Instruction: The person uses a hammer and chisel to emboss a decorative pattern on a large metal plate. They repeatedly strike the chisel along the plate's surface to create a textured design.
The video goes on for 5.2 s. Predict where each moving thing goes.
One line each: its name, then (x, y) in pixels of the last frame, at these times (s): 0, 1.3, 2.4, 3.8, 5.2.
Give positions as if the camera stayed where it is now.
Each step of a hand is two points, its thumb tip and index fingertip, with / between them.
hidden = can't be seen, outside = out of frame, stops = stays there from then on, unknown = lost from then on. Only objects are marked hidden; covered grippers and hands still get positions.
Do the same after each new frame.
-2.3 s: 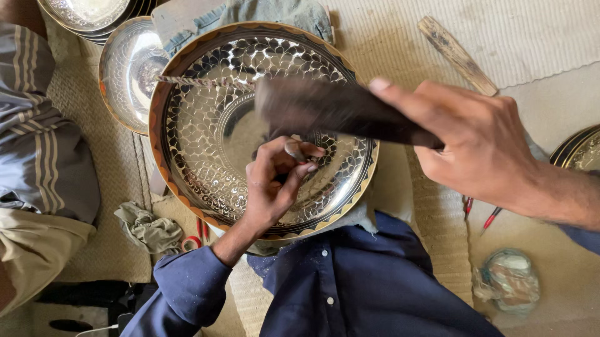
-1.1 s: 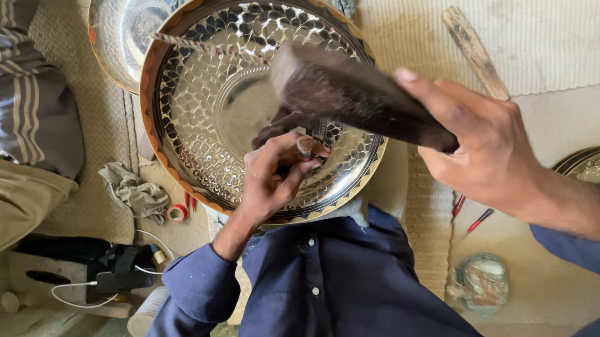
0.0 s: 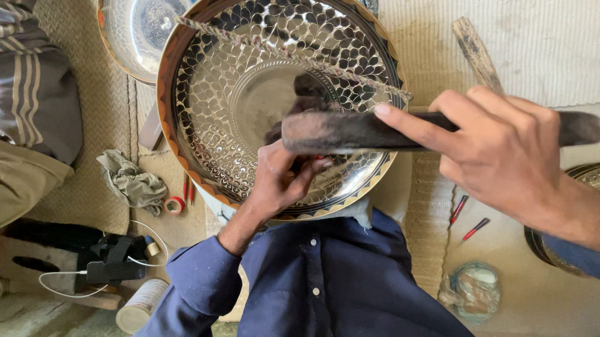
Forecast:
dark wooden mallet stick: (431, 131) (482, 86) (414, 139) (417, 132) (396, 116)
small metal chisel with red tape: (319, 159) (320, 151) (315, 161) (291, 154) (309, 154)
left hand: (327, 158)/(326, 144) (318, 162)/(320, 143) (325, 165)/(325, 149) (307, 160)/(283, 137) (314, 168)/(308, 147)
right hand: (448, 121)/(387, 111) (430, 130)/(432, 100) (441, 128)/(384, 119) (456, 127)/(384, 102) (426, 136)/(388, 80)

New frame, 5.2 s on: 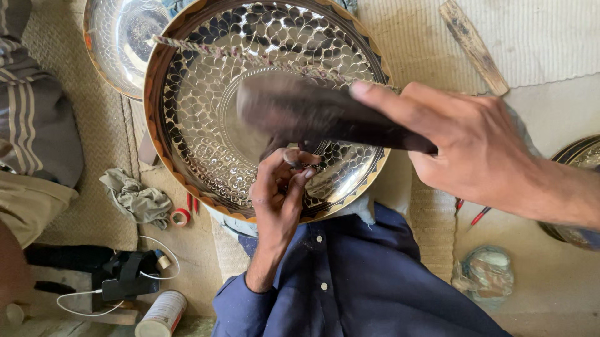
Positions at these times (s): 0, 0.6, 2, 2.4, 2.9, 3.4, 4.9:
dark wooden mallet stick: (375, 120) (382, 129) (398, 136) (442, 175) (393, 139) (400, 138) (375, 117)
small metal chisel with red tape: (296, 162) (299, 164) (277, 169) (278, 169) (297, 170) (301, 173) (299, 168)
left hand: (303, 175)/(294, 156) (303, 178)/(295, 162) (290, 168)/(264, 155) (297, 174)/(265, 157) (312, 179)/(289, 154) (312, 180)/(289, 156) (311, 180)/(297, 153)
right hand: (410, 134)/(360, 87) (415, 129)/(351, 99) (424, 131)/(342, 116) (391, 178)/(403, 158) (411, 184)/(424, 135) (415, 143)/(357, 120) (419, 137)/(339, 102)

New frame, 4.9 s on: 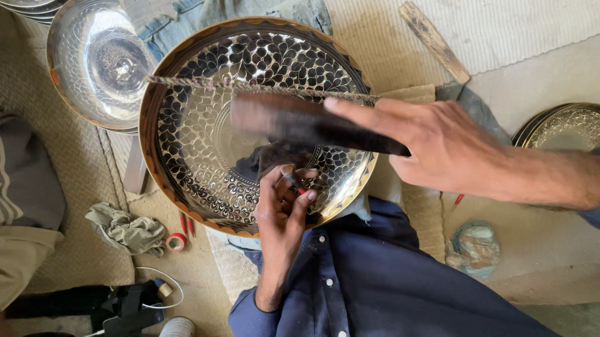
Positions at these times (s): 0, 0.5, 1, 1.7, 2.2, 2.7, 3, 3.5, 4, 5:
dark wooden mallet stick: (361, 128) (387, 138) (382, 145) (385, 141) (377, 145) (365, 138) (386, 142) (360, 129) (388, 143) (365, 122)
right hand: (402, 141)/(327, 119) (407, 146)/(325, 118) (408, 145)/(327, 128) (403, 136)/(334, 135) (394, 149)/(336, 127) (402, 139)/(336, 127) (406, 145)/(338, 122) (394, 142)/(342, 110) (400, 146)/(333, 126) (402, 130)/(363, 88)

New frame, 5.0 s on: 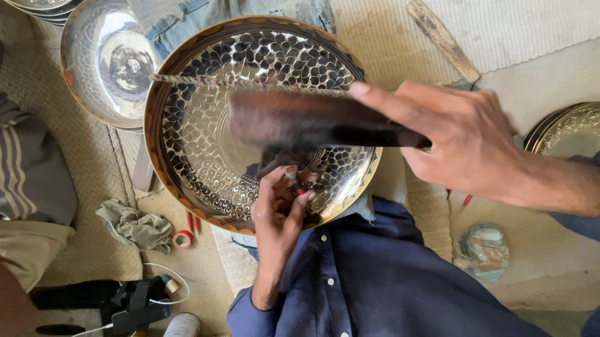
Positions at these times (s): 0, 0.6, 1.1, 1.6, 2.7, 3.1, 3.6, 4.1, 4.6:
dark wooden mallet stick: (366, 122) (374, 138) (390, 140) (364, 131) (387, 148) (387, 147) (386, 145) (384, 140) (368, 145)
small metal chisel with red tape: (296, 183) (296, 182) (297, 183) (296, 182) (297, 184) (297, 183) (297, 180) (297, 180) (270, 184)
left hand: (308, 193)/(293, 168) (309, 191)/(292, 165) (308, 191)/(290, 168) (306, 194)/(293, 169) (308, 192)/(296, 170) (306, 192)/(292, 164) (306, 193)/(294, 163) (306, 194)/(295, 164) (280, 190)/(257, 167)
right hand: (404, 129)/(362, 87) (411, 147)/(337, 127) (410, 143)/(344, 120) (414, 142)/(341, 122) (406, 147)/(356, 127) (414, 151)/(357, 125) (416, 150)/(361, 119) (415, 143)/(349, 124) (404, 153)/(360, 118)

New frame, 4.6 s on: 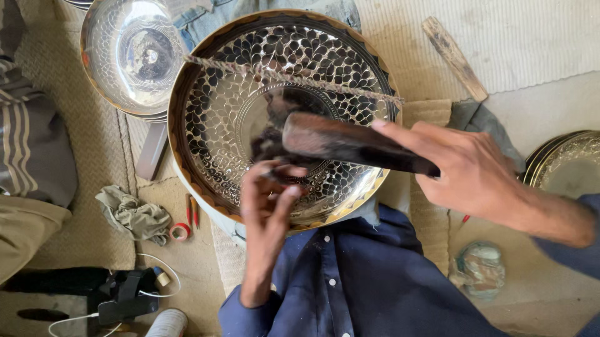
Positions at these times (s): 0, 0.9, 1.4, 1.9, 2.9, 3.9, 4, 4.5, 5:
dark wooden mallet stick: (384, 150) (449, 183) (464, 231) (484, 255) (465, 200) (451, 200) (413, 204) (431, 204) (486, 242)
small metal chisel with red tape: (286, 179) (296, 187) (347, 201) (348, 206) (351, 201) (350, 202) (346, 201) (348, 192) (351, 221)
left hand: (295, 186)/(276, 161) (306, 197)/(299, 171) (333, 201)/(365, 193) (326, 202)/(367, 203) (335, 205)/(365, 192) (327, 200)/(362, 197) (327, 197)/(361, 198) (326, 197)/(363, 189) (338, 226)/(372, 217)
right hand: (418, 161)/(381, 123) (389, 203)/(397, 193) (403, 254)/(432, 219) (418, 233)/(469, 232) (420, 216)/(463, 195) (428, 213)/(453, 193) (428, 213)/(448, 196) (411, 216)/(433, 200) (416, 230)/(432, 222)

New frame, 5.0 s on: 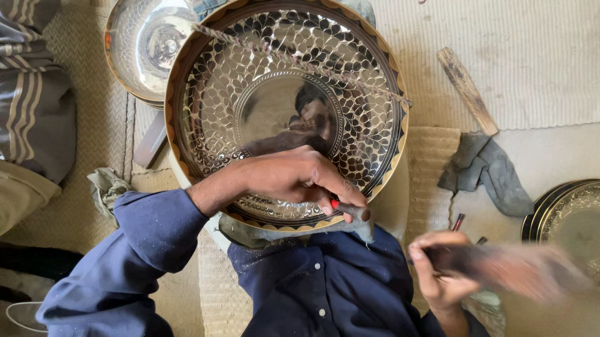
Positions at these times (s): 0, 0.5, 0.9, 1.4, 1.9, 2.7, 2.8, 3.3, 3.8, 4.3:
dark wooden mallet stick: (497, 267) (480, 249) (475, 217) (417, 214) (447, 211) (447, 214) (421, 216) (461, 231) (490, 239) (445, 189)
small metal chisel with red tape: (350, 209) (355, 202) (357, 200) (349, 201) (357, 202) (357, 205) (350, 205) (352, 197) (352, 203) (353, 192)
left hand: (334, 214)/(373, 206) (338, 209)/(375, 201) (337, 207)/(372, 193) (340, 211)/(362, 201) (340, 210)/(374, 196) (336, 206)/(372, 198) (331, 205)/(359, 208) (342, 212)/(370, 189) (338, 213)/(367, 201) (340, 208)/(365, 186)
right hand: (418, 245)/(437, 237) (424, 246)/(483, 231) (423, 234)/(459, 217) (438, 232)/(454, 205) (445, 232)/(466, 197) (446, 235)/(477, 199) (446, 237)/(463, 202) (392, 224)/(405, 217) (436, 225)/(459, 219) (421, 219)/(448, 182)

